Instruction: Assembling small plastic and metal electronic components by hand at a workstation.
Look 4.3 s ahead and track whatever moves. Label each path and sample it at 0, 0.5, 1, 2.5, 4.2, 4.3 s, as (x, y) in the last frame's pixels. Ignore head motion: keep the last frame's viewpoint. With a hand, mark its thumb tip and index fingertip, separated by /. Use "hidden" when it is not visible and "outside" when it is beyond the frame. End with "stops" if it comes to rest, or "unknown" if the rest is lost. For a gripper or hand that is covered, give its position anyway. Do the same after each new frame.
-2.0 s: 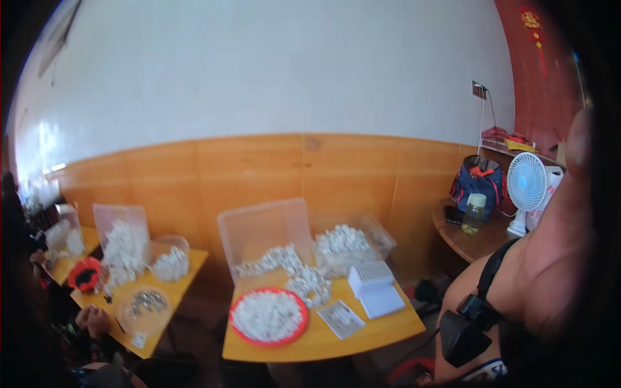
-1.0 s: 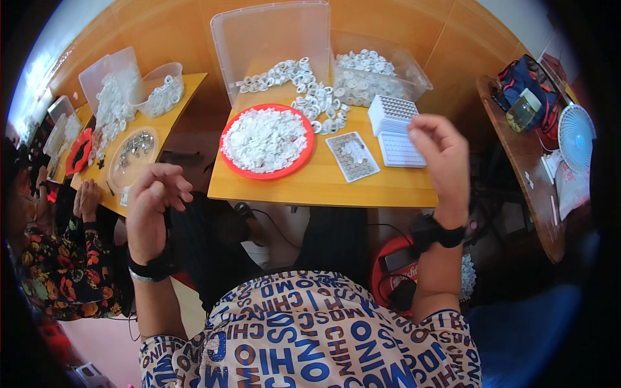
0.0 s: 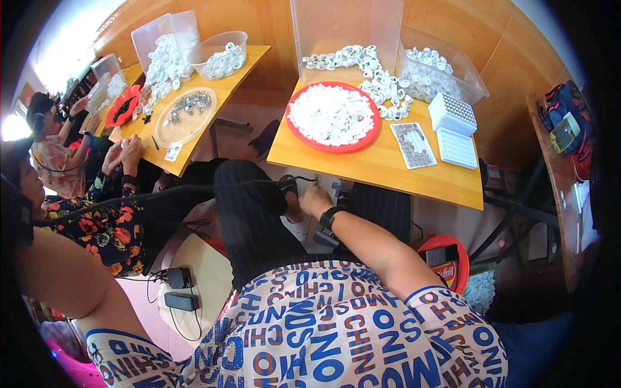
right hand: (303, 197)/(313, 182) (348, 168)/(351, 159) (363, 161)/(368, 152) (386, 214)/(386, 210) (409, 166)/(408, 164) (407, 166)/(407, 164)

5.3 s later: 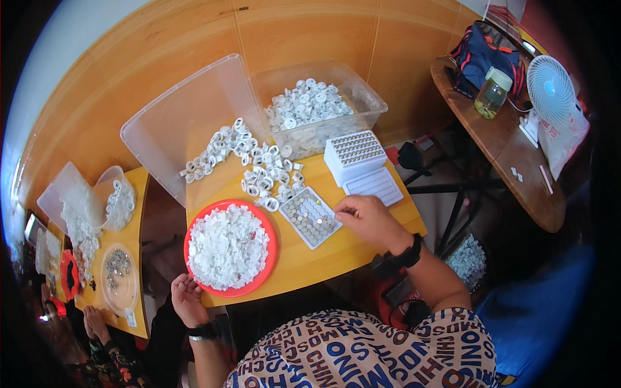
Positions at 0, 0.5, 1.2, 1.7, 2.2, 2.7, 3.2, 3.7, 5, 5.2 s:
white round plastic housing: (272, 205) (272, 205) (270, 204) (256, 234) (224, 290) (214, 286) (205, 286) (156, 269) (110, 246) (102, 244)
left hand: (178, 282)/(183, 275) (190, 281)/(192, 271) (192, 282)/(193, 273) (178, 290)/(175, 277) (213, 285)/(231, 277) (202, 283)/(214, 276) (192, 285)/(202, 279) (149, 272)/(158, 266) (107, 252)/(110, 239) (95, 251)/(98, 237)
right hand: (339, 216)/(339, 213) (317, 196)/(322, 191) (277, 199)/(276, 194) (265, 226)/(261, 221) (235, 277)/(230, 275) (234, 262)/(226, 275) (290, 217)/(289, 223) (314, 220)/(314, 213) (207, 353)/(197, 328) (203, 350)/(197, 329)

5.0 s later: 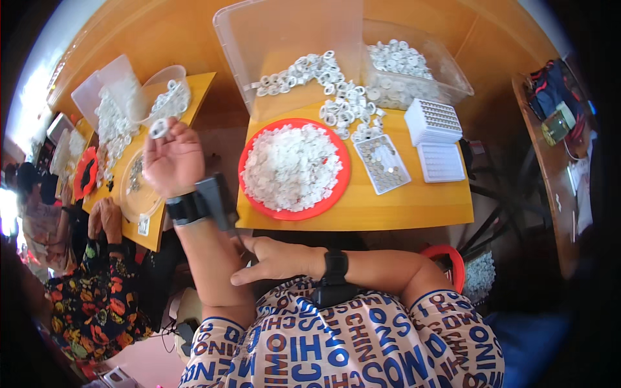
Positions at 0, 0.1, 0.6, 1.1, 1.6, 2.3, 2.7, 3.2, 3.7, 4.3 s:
white round plastic housing: (159, 128) (150, 123) (151, 173) (174, 169) (191, 166) (202, 167) (209, 166) (223, 172) (228, 177) (268, 176)
left hand: (152, 135)/(162, 121) (137, 131)/(147, 115) (140, 181)/(147, 168) (165, 173)/(171, 164) (179, 169)/(189, 161) (190, 169)/(202, 163) (198, 167)/(210, 161) (212, 170)/(224, 168) (215, 172)/(230, 171) (250, 174)/(267, 168)
right hand: (235, 279)/(228, 247) (231, 274)/(226, 248) (280, 168)/(272, 171) (265, 166)/(257, 166) (281, 164)/(275, 177) (290, 162)/(290, 182) (369, 140)/(369, 166) (396, 142)/(390, 155) (380, 165)/(383, 160) (381, 160)/(381, 160)

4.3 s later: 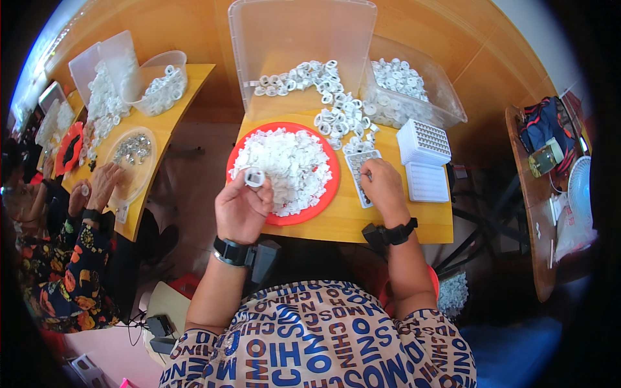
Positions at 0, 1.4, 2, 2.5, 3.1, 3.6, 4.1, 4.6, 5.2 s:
white round plastic housing: (254, 178) (263, 187) (262, 183) (272, 189) (286, 201) (292, 209) (283, 196) (270, 193) (285, 187)
small silver button cell: hidden hidden hidden (372, 163) (289, 199) hidden hidden hidden hidden
left hand: (236, 173)/(254, 169) (247, 177)/(265, 181) (245, 180)/(258, 175) (255, 185)/(266, 182) (270, 195)/(279, 193) (283, 200)/(289, 200) (270, 188)/(279, 189) (254, 190)/(266, 184) (270, 181)/(285, 155)
right hand: (366, 174)/(366, 174) (367, 168)/(364, 166) (368, 166)/(367, 162) (374, 165)/(373, 160) (300, 202)/(300, 199) (301, 207)/(305, 204) (312, 171)/(309, 160) (303, 149)/(301, 134) (300, 156)/(296, 141)

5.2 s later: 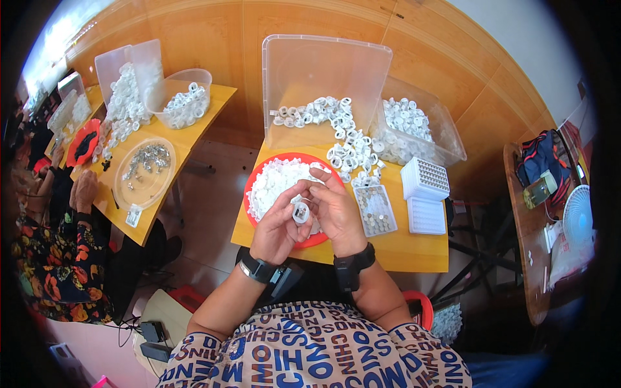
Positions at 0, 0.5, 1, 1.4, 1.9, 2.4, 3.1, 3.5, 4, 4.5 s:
white round plastic housing: (301, 212) (297, 214) (293, 213) (294, 218) (289, 218) (253, 209) (261, 214) (289, 221) (305, 226) (306, 230)
small silver button cell: hidden hidden hidden hidden hidden hidden hidden (385, 207) (312, 223) hidden
left hand: (288, 205)/(302, 184) (286, 208)/(301, 188) (282, 204)/(288, 181) (283, 210)/(294, 182) (279, 211)/(288, 178) (238, 202)/(256, 193) (247, 209)/(264, 203) (276, 213)/(292, 208) (292, 217)/(307, 215) (300, 221)/(308, 219)
right hand: (315, 186)/(312, 172) (314, 183)/(306, 183) (320, 182)/(306, 183) (323, 181)/(298, 181) (321, 182)/(291, 181) (386, 205)/(389, 205) (384, 215)/(382, 211) (387, 210)/(386, 207) (321, 228)/(322, 223) (314, 229)/(316, 228)

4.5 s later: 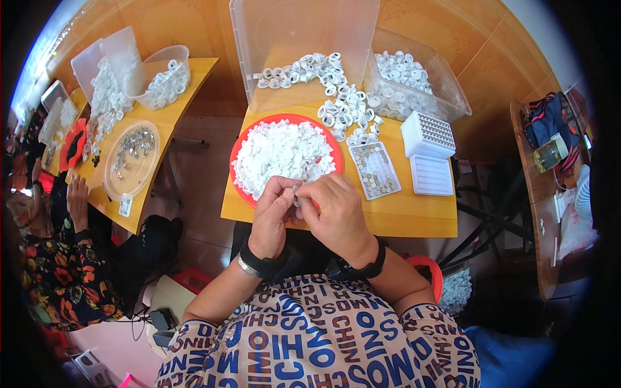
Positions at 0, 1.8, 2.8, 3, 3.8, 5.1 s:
white round plastic housing: (296, 198) (284, 201) (234, 192) (229, 193) (231, 196) (231, 198)
left hand: (289, 189)/(298, 185) (275, 190)/(285, 195) (219, 185)/(233, 184) (216, 187)/(229, 187) (216, 192)/(229, 189) (218, 193)/(231, 191)
right hand: (305, 196)/(306, 195) (288, 199)/(290, 187) (387, 152)/(386, 158) (382, 139)/(383, 140) (345, 131)/(345, 129) (324, 145)/(326, 145)

